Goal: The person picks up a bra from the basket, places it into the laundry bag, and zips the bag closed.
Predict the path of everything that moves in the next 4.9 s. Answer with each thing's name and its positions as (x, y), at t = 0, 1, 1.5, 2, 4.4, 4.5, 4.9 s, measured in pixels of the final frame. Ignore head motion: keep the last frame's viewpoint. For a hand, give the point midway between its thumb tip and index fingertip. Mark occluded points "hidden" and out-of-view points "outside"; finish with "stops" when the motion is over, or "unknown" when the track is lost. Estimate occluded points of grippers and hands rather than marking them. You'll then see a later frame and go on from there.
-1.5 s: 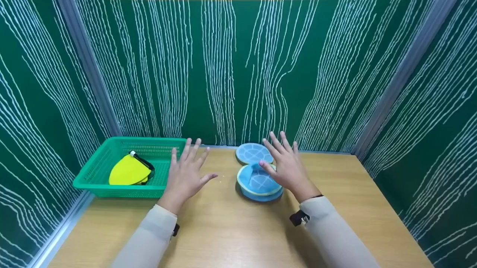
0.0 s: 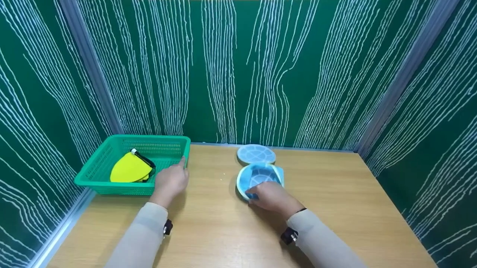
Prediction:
yellow bra with black straps: (132, 167) (132, 167) (132, 167) (132, 167) hidden (146, 164) (150, 145)
round blue mesh laundry bag with zip lid: (259, 181) (256, 187) (258, 188) (258, 188) (256, 188) (256, 188) (251, 188)
left hand: (195, 161) (195, 160) (187, 157) (137, 154) unknown
right hand: (256, 196) (256, 192) (285, 169) (287, 179) (282, 185) stops

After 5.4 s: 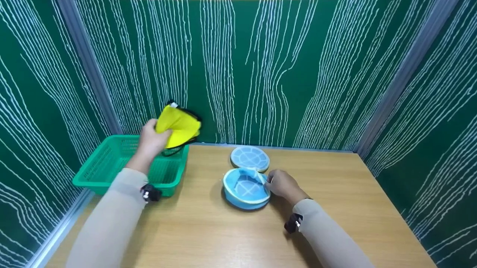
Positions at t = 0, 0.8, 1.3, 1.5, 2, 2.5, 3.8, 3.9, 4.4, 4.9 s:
yellow bra with black straps: (178, 127) (232, 148) (252, 172) (249, 176) (250, 181) (248, 178) (240, 179) (238, 180) (245, 172) (239, 183)
round blue mesh laundry bag with zip lid: (247, 188) (247, 189) (248, 197) (248, 198) (248, 193) (249, 189) (243, 190) (243, 191) (249, 187) (249, 189)
left hand: (178, 126) (235, 148) (251, 168) (248, 171) (249, 176) (248, 184) (242, 167) (245, 166) (248, 156) (244, 162)
right hand: (277, 184) (276, 188) (277, 184) (278, 187) (282, 177) (281, 162) (253, 176) (248, 180) (248, 184) (247, 185)

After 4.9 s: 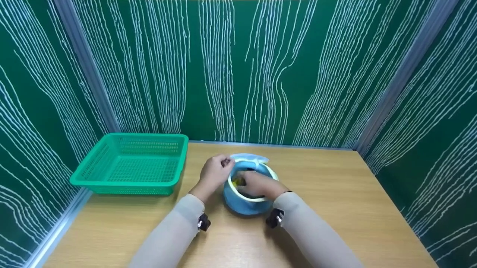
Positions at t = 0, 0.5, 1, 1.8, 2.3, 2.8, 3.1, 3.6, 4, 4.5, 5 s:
left hand: (243, 160) (247, 178) (241, 178) (239, 179) (241, 180) (239, 179) (239, 180) (240, 180) (238, 173) (232, 168) (231, 167)
right hand: (246, 183) (272, 152) (273, 155) (266, 152) (268, 148) (270, 146) (273, 144) (274, 146) (274, 142) (274, 146) (272, 165)

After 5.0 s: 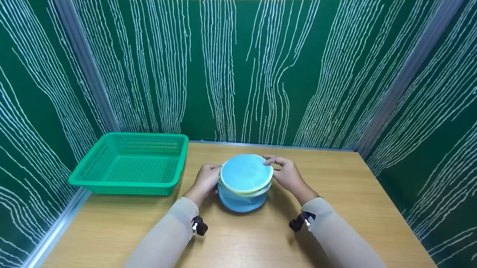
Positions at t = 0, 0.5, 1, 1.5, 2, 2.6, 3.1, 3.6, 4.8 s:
left hand: (232, 168) (237, 167) (239, 157) (247, 161) (248, 161) (248, 160) (246, 159) (237, 160) (255, 158)
right hand: (274, 166) (277, 164) (265, 164) (264, 159) (256, 159) (254, 158) (257, 158) stops

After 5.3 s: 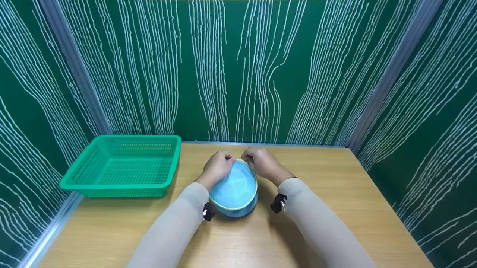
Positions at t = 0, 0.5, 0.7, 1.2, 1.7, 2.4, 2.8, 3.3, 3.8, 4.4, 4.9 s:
left hand: (244, 158) (233, 157) (230, 158) (226, 162) (240, 157) (247, 159) (240, 158) (230, 159) (236, 156) (247, 158) (243, 157)

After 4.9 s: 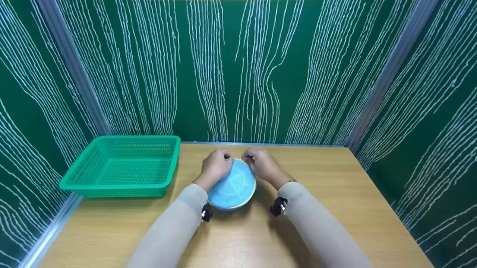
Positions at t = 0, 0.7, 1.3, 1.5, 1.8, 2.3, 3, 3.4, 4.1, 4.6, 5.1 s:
left hand: (242, 157) (225, 162) (239, 157) (243, 157) (245, 157) (241, 157) (229, 159) (225, 163) (235, 159) (227, 161) unknown

